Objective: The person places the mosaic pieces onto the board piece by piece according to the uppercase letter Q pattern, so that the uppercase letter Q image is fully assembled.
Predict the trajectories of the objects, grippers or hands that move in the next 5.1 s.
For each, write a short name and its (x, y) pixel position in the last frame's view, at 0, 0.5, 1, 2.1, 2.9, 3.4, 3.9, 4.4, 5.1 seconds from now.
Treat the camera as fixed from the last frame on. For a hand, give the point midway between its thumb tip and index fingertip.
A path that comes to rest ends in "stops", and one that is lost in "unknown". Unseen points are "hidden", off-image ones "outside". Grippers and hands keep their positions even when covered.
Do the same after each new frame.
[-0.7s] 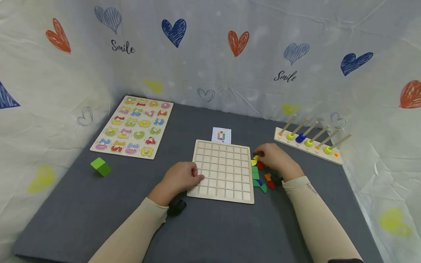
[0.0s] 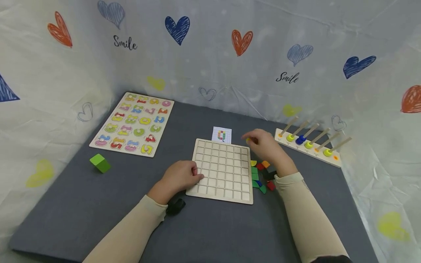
yellow quarter-circle mosaic piece: (234, 154) (215, 150) stops
red square mosaic piece: (260, 167) (260, 167) (260, 167) (259, 165) (261, 164) (230, 146) (223, 151) stops
right hand: (243, 140) (213, 149) (213, 152) (258, 165) (259, 166) (229, 147) (221, 150) (222, 152) (229, 147)

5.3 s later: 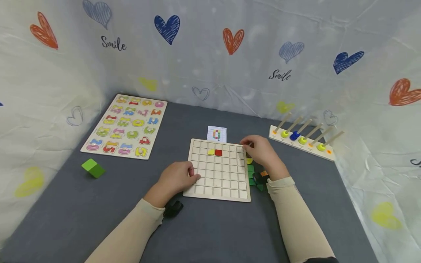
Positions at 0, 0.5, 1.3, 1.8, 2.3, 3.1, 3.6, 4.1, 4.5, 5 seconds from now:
yellow quarter-circle mosaic piece: (249, 161) (249, 160) (249, 150) (225, 150) stops
green square mosaic piece: (251, 168) (251, 168) (251, 168) (251, 168) (251, 168) (251, 168) (251, 168) (251, 169) (251, 168) (230, 155)
left hand: (194, 178) (194, 178) (194, 178) (193, 178) (194, 178) (194, 178) (194, 178) (194, 178) (194, 177) (193, 187)
right hand: (240, 145) (248, 160) (247, 150) (223, 150) (222, 152) (224, 153) (252, 161) (249, 169) (251, 169) (231, 155)

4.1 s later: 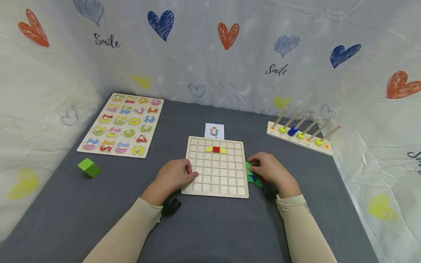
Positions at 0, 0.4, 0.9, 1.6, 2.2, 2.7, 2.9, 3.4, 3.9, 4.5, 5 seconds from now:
green square mosaic piece: (249, 165) (249, 165) (227, 152) (224, 156) stops
green square mosaic piece: (249, 172) (249, 172) (249, 172) (249, 172) (249, 172) (249, 172) (250, 171) (251, 171) (248, 165) (225, 162) (224, 163)
left hand: (192, 175) (192, 175) (190, 184) stops
right hand: (247, 166) (248, 165) (228, 152) (222, 157) (224, 156) (252, 166) (250, 171) (249, 172) (248, 165) (224, 162) (223, 164)

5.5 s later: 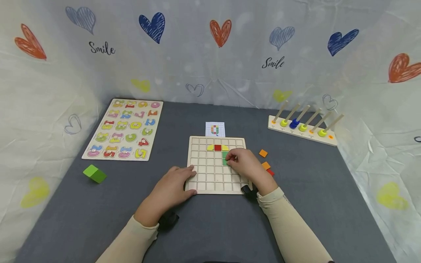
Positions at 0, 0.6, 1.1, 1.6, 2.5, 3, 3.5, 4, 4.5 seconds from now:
orange square mosaic piece: (263, 153) (262, 153) (264, 153) (227, 147) (210, 154) stops
right hand: (225, 162) (259, 152) (262, 153) (228, 145) (208, 153) (208, 155) (243, 153) (263, 165) (266, 165)

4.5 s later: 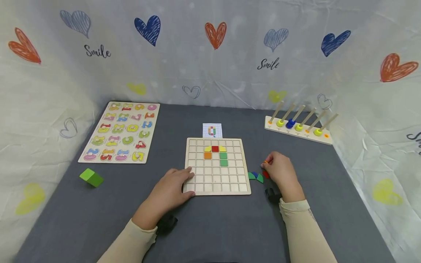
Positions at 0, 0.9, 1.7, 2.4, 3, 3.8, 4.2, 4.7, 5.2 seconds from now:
orange square mosaic piece: (266, 163) (207, 161) stops
green quarter-circle mosaic piece: (251, 176) (251, 176) (251, 176) (251, 176) (251, 174) (236, 158) (209, 165) (204, 169) (204, 168)
right hand: (263, 165) (206, 161) (206, 164) (243, 158) (249, 175) (234, 161) (207, 166) (204, 173) (203, 173)

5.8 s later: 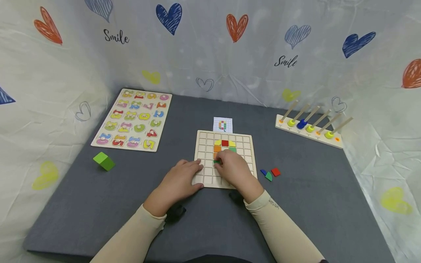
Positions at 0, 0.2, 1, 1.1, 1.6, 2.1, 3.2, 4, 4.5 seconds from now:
red square mosaic piece: (276, 172) (276, 172) (275, 171) (276, 171) (277, 170) (276, 167) (226, 164) stops
right hand: (213, 164) (214, 164) (276, 168) (276, 171) (275, 172) (276, 164) (223, 165) (238, 155) (268, 176)

